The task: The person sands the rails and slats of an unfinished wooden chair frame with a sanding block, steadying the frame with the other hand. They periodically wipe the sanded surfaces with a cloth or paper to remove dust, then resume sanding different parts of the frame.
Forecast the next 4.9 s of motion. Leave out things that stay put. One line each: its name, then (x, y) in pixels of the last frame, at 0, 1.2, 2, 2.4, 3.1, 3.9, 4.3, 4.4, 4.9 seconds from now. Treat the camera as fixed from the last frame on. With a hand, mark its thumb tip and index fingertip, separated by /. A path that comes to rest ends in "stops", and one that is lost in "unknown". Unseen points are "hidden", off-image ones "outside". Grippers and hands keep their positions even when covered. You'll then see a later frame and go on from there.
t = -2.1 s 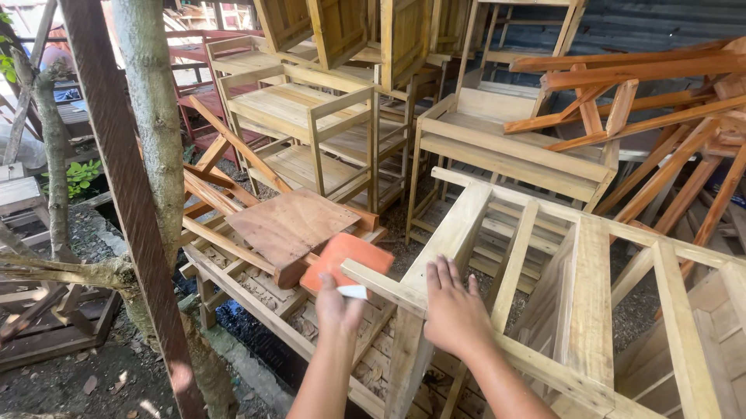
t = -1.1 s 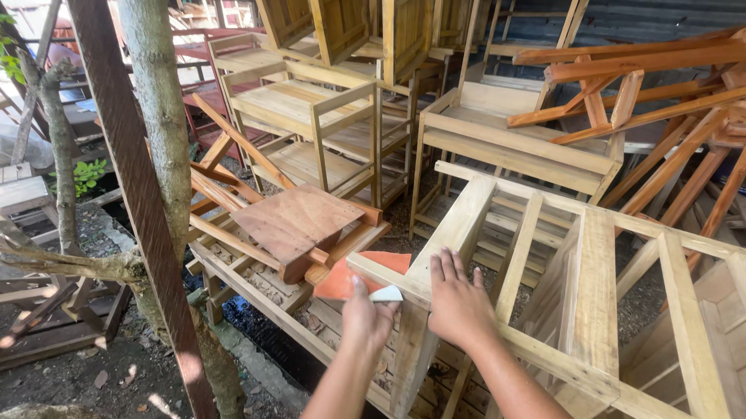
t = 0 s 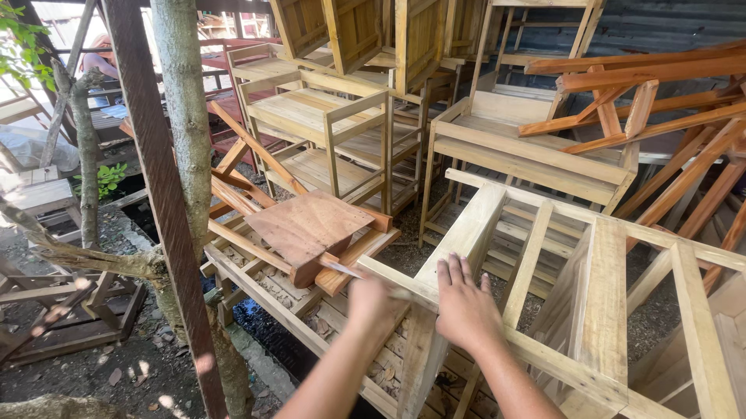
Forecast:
orange sandpaper sheet with white backing: (350, 272) (355, 268) (387, 264) (412, 278) (351, 256) (332, 297) (388, 278) (376, 264) (376, 271)
left hand: (370, 273)/(375, 269) (367, 269)/(380, 272) (397, 308)/(367, 250) (403, 301)/(399, 265) (366, 282)/(369, 249) (348, 309)/(324, 277) (400, 290)/(381, 266) (383, 275)/(368, 259) (386, 285)/(361, 274)

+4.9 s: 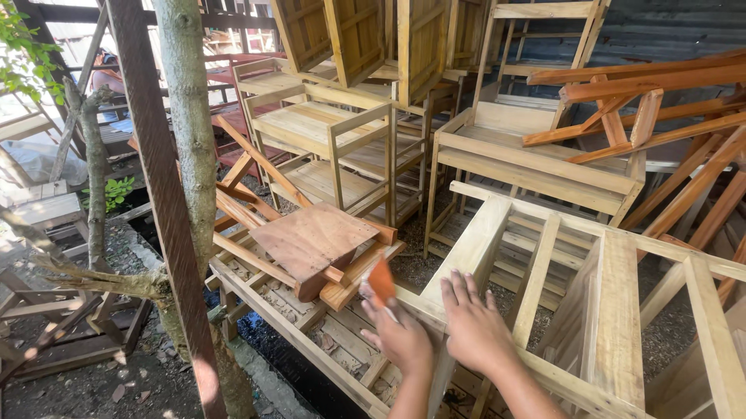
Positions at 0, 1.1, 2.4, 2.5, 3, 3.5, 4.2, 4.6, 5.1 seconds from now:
orange sandpaper sheet with white backing: (381, 286) (395, 302) (384, 297) (407, 313) (397, 303) (378, 294) (337, 250) (359, 272) (370, 274)
left hand: (391, 301)/(366, 290) (401, 305)/(383, 302) (401, 305)/(381, 295) (422, 316)/(409, 299) (411, 312)/(388, 303) (390, 297)/(392, 300) (349, 269)/(338, 253) (385, 302)/(383, 274) (387, 289)/(385, 290)

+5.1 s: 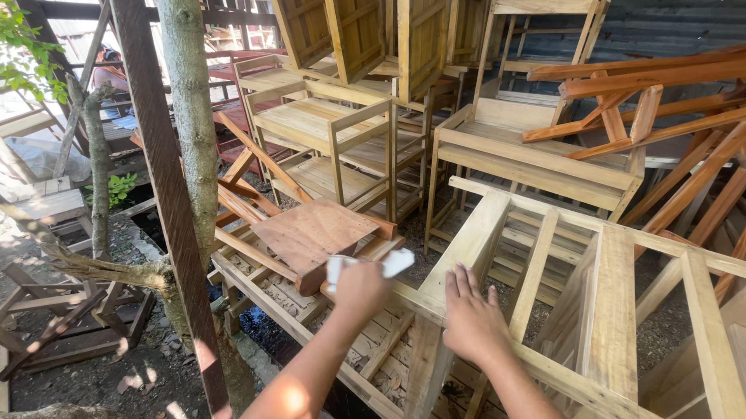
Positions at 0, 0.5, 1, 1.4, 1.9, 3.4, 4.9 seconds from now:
orange sandpaper sheet with white backing: (369, 268) (425, 273) (396, 267) (376, 273) (377, 294) (449, 264) (425, 290)
left hand: (386, 282)/(385, 283) (415, 282)/(399, 274) (394, 273)/(375, 277) (353, 274)/(376, 263) (358, 291)/(372, 278) (450, 282)/(463, 267) (429, 310)/(456, 287)
right hand: (467, 322)/(453, 268) (470, 325)/(452, 270) (470, 325)/(452, 269) (471, 320)/(454, 267) (466, 321)/(455, 270) (459, 341)/(464, 340) (536, 385)/(528, 305)

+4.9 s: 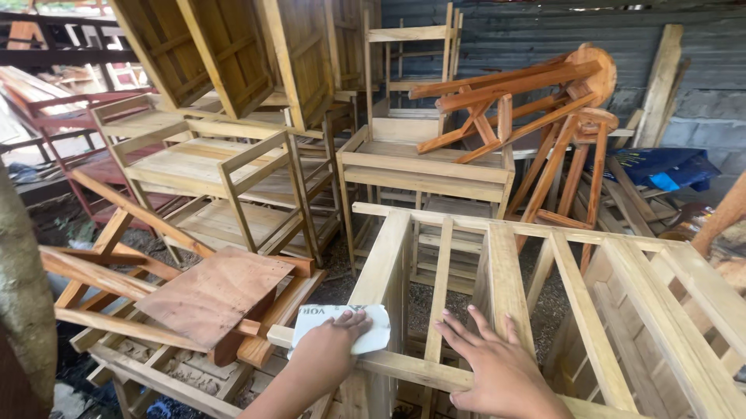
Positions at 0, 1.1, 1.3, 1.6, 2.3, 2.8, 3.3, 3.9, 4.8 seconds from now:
orange sandpaper sheet with white backing: (342, 327) (358, 311) (358, 299) (352, 304) (314, 350) (343, 347) (379, 343) (385, 344) (375, 328)
left hand: (349, 347)/(371, 315) (370, 323)/(385, 301) (365, 311)/(376, 294) (367, 327)/(377, 303) (344, 360)/(352, 331) (357, 366)/(372, 332) (380, 359)/(389, 346) (393, 360)/(396, 351) (408, 335)/(386, 340)
right hand: (457, 398)/(437, 318) (468, 401)/(436, 319) (471, 398)/(437, 318) (470, 399)/(438, 318) outside/(551, 345) (571, 417)/(546, 343) (545, 401)/(491, 331) (491, 410)/(488, 334) (498, 417)/(492, 341)

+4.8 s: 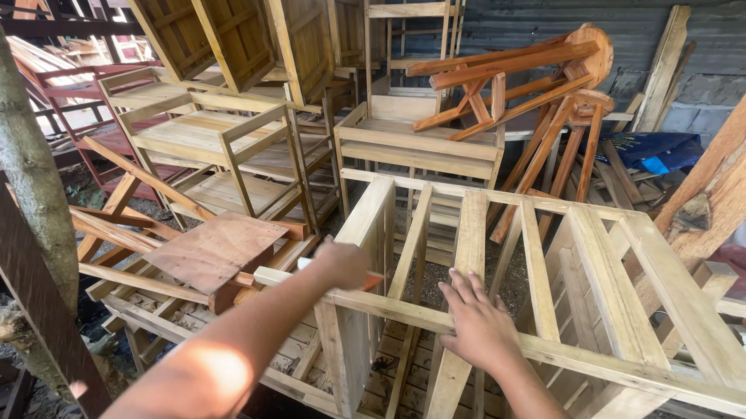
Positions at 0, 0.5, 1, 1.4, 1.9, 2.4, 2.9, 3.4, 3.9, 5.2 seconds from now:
orange sandpaper sheet with white backing: (350, 275) (356, 274) (367, 278) (365, 280) (360, 303) (400, 306) (385, 305) (261, 275) (411, 310) (388, 300)
left hand: (378, 280)/(359, 286) (381, 283)/(361, 286) (385, 279)/(363, 287) (383, 283)/(373, 284) (368, 327)/(384, 301) (411, 332)/(416, 297) (392, 324)/(409, 298) (288, 289)/(289, 263) (417, 344)/(433, 304) (406, 320)/(421, 309)
right hand: (444, 344)/(447, 284) (443, 343)/(447, 284) (442, 343)/(445, 285) (444, 340)/(445, 284) (444, 338)/(443, 282) (446, 337)/(446, 276) (450, 331)/(461, 268) (451, 340)/(464, 278) (476, 347)/(484, 282) (546, 356)/(524, 301)

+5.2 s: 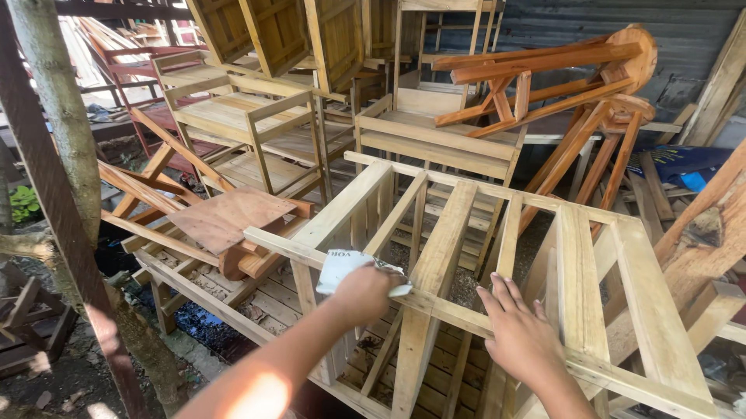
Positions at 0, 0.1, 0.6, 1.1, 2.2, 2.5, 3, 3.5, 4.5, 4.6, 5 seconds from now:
orange sandpaper sheet with white backing: (359, 274) (352, 262) (356, 255) (365, 258) (371, 248) (375, 251) (376, 249) (366, 246) (358, 259) stops
left hand: (372, 293)/(391, 287) (370, 279)/(391, 282) (375, 279)/(390, 278) (390, 281)/(397, 279) (398, 284)/(387, 286) (401, 288)/(409, 283) (403, 288)/(410, 286) (393, 285)/(398, 284) (356, 291)/(389, 287) (353, 283)/(388, 283) (362, 291)/(389, 282)
right hand: (496, 341)/(485, 288) (497, 339)/(484, 287) (499, 343)/(486, 291) (502, 349)/(485, 296) (512, 348)/(485, 298) (514, 350)/(485, 300) (510, 349)/(485, 300) (508, 352)/(484, 302) (510, 348)/(487, 305) (508, 346)/(486, 301) (507, 344)/(484, 299)

